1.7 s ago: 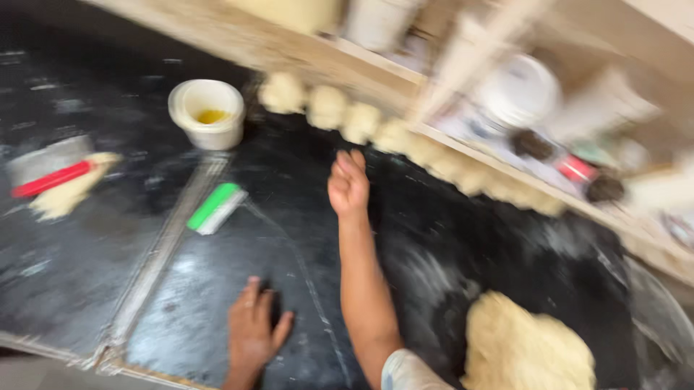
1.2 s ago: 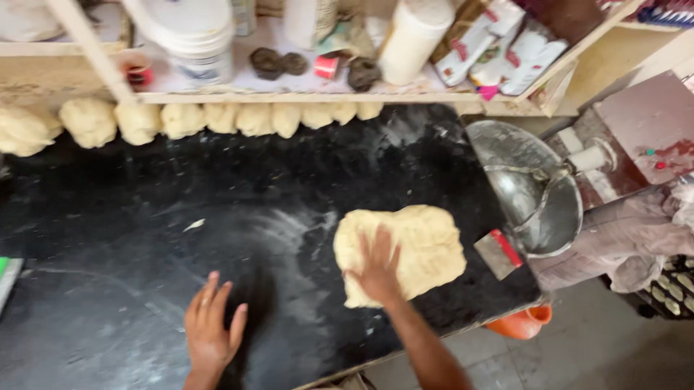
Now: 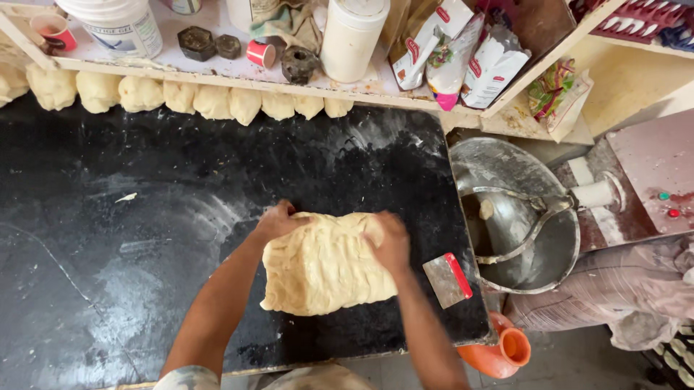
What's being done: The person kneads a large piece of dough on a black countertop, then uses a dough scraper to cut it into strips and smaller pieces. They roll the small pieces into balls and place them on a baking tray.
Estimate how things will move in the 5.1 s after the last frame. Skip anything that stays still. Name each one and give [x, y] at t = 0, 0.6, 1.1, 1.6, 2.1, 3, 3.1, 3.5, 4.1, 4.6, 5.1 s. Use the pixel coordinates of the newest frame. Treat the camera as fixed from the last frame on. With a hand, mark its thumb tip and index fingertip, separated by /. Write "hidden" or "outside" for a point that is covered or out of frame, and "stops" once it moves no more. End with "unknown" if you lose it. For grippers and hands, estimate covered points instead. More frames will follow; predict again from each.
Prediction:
large slab of dough: [329, 264] [337, 276] [359, 253] [329, 276] [325, 283] [328, 267] [331, 269] [330, 266] [328, 276] [315, 268] [300, 268]
left hand: [313, 223]/[295, 213] [316, 273]/[328, 254] [275, 298]/[301, 276] [294, 291]/[295, 267] [273, 252]/[261, 233] [321, 302]/[313, 266] [325, 306]/[315, 268] [332, 304]/[322, 267] [295, 284]/[289, 267] [252, 259]/[249, 245] [274, 226]/[268, 208]
right hand: [358, 238]/[371, 217] [366, 271]/[361, 246] [442, 270]/[434, 249] [313, 272]/[322, 239] [268, 255]/[276, 222] [357, 247]/[375, 223] [351, 241]/[366, 216] [356, 217]/[362, 201] [338, 226]/[337, 212] [281, 283]/[293, 245] [234, 332]/[251, 286]

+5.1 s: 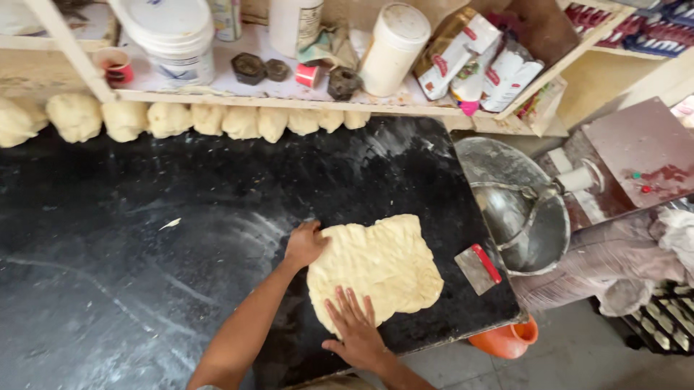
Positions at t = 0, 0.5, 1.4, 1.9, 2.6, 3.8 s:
large slab of dough: [374, 271] [384, 278] [394, 296] [420, 300] [392, 257] [380, 254]
left hand: [329, 237]/[319, 221] [361, 259]/[342, 243] [371, 302]/[367, 275] [391, 311]/[405, 295] [353, 315]/[358, 284] [332, 222]/[320, 201]
right hand: [320, 339]/[327, 294] [404, 225]/[410, 210] [417, 281]/[398, 247] [466, 288]/[437, 277] [435, 294]/[426, 276] [411, 218]/[411, 187]

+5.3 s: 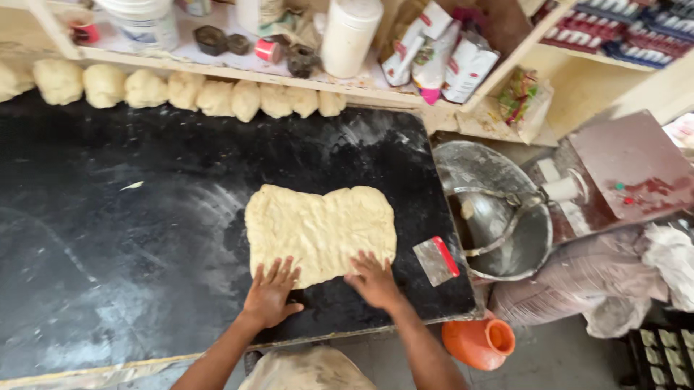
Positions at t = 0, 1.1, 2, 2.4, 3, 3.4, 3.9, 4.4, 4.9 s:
large slab of dough: [320, 233] [332, 235] [324, 218] [322, 218] [319, 228] [312, 227] stops
red-handled dough scraper: [436, 260] [438, 238] [270, 172] [279, 192] [282, 256] [292, 184] [306, 219] [304, 261] [324, 221]
left hand: [302, 307]/[297, 268] [286, 274]/[282, 257] [276, 274]/[273, 258] [275, 270]/[271, 256] [270, 272]/[268, 262] [275, 286]/[272, 259] [276, 292]/[284, 270] [278, 292]/[281, 266] [274, 294]/[272, 262]
right hand: [349, 278]/[353, 258] [437, 240]/[441, 235] [285, 179]/[297, 167] [300, 208]/[306, 194] [302, 261]/[309, 244] [308, 194]/[318, 178] [320, 239]/[325, 220] [323, 267]/[332, 247] [333, 217]/[340, 201]

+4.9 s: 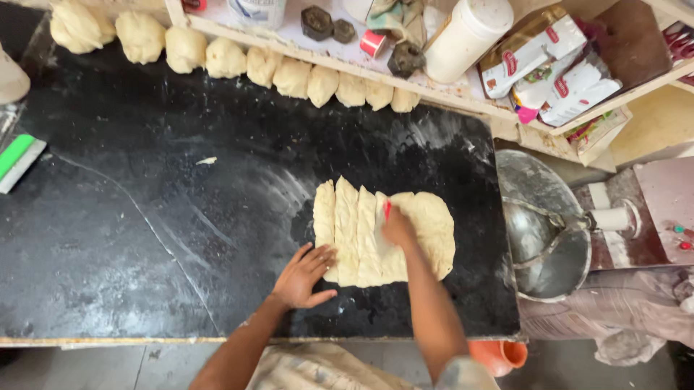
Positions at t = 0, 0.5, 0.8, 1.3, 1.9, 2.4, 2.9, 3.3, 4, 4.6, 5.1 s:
large slab of dough: [380, 236] [382, 236] [382, 244] [380, 240] [385, 237] [381, 238] [380, 237] [382, 236] [380, 226] [361, 239] [361, 239]
red-handled dough scraper: [384, 223] [387, 250] [401, 199] [405, 266] [423, 210] [423, 242] [454, 211] [441, 229] [442, 266] [353, 215] [353, 215]
long strip of dough: hidden hidden hidden hidden hidden [419, 242] [419, 242] [419, 242] [419, 242] [419, 242] [420, 257]
left hand: [336, 293]/[336, 260] [337, 295]/[335, 268] [340, 295]/[336, 265] [338, 288]/[335, 258] [342, 283]/[332, 257] [340, 282]/[336, 257] [344, 282]/[333, 256] [345, 277]/[333, 247] [341, 275]/[330, 252] [341, 284]/[328, 267] [408, 267]/[393, 233]
right hand: [383, 214]/[392, 199] [392, 257]/[402, 244] [405, 202]/[415, 193] [401, 255]/[411, 234] [423, 214]/[428, 200] [425, 245]/[436, 230] [449, 220]/[465, 205] [441, 219]/[453, 196] [442, 260]/[455, 244] [395, 197]/[400, 178] [415, 249]/[408, 234]

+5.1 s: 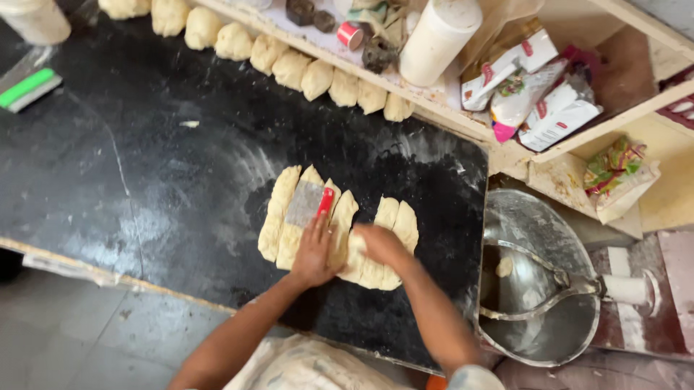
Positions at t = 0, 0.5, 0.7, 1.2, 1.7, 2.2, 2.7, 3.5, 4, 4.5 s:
red-handled dough scraper: [310, 204] [310, 204] [310, 204] [310, 204] [310, 204] [310, 204] [310, 204] [310, 204] [313, 208] [275, 263]
long strip of dough: [356, 255] [351, 293] [309, 301] [311, 304] [324, 311] [324, 317] [320, 308] [296, 305] [289, 306] [301, 310]
left hand: [344, 264]/[333, 224] [300, 303]/[313, 287] [278, 297]/[282, 282] [277, 343]/[299, 314] [298, 350]/[315, 318] [307, 344]/[325, 315] [262, 304]/[279, 277] [238, 298]/[253, 269] [244, 287]/[253, 270] [244, 291]/[249, 273]
right hand: [359, 251]/[356, 234] [388, 303]/[408, 278] [345, 303]/[353, 292] [366, 319]/[370, 312] [384, 326]/[387, 317] [389, 332]/[410, 327] [290, 328]/[314, 298] [223, 314]/[239, 278] [321, 201]/[333, 203] [278, 257]/[289, 250]

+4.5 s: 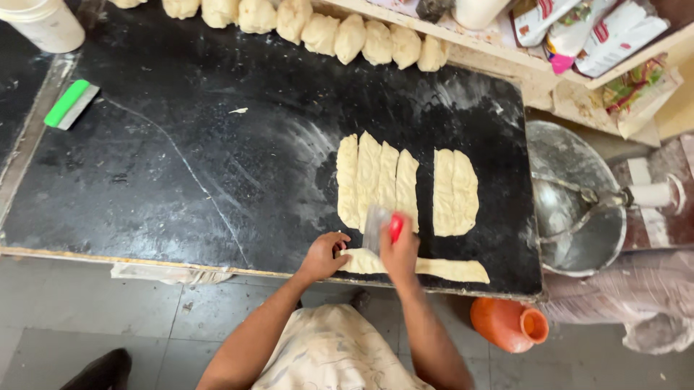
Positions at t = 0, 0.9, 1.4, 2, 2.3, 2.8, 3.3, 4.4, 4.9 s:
red-handled dough scraper: [383, 229] [391, 267] [417, 268] [465, 280] [484, 279] [531, 281] [536, 267] [464, 190] [464, 190]
small piece of dough: hidden hidden hidden hidden hidden hidden [496, 268] [512, 269] [467, 266]
small piece of dough: hidden hidden hidden hidden [379, 259] [379, 259] [379, 259] [396, 251] [442, 263]
left hand: [348, 257]/[348, 241] [345, 260]/[346, 244] [346, 260]/[348, 244] [364, 255]/[358, 242] [368, 251]/[360, 240] [368, 247]/[358, 239] [365, 242]/[356, 235] [419, 252]/[418, 240] [456, 273]/[468, 248]
right hand: [384, 223]/[393, 215] [390, 247]/[397, 232] [417, 251]/[425, 240] [466, 255]/[471, 245] [483, 255]/[490, 245] [528, 267]/[538, 257] [531, 252]/[541, 243] [502, 273]/[504, 263] [450, 266]/[448, 262]

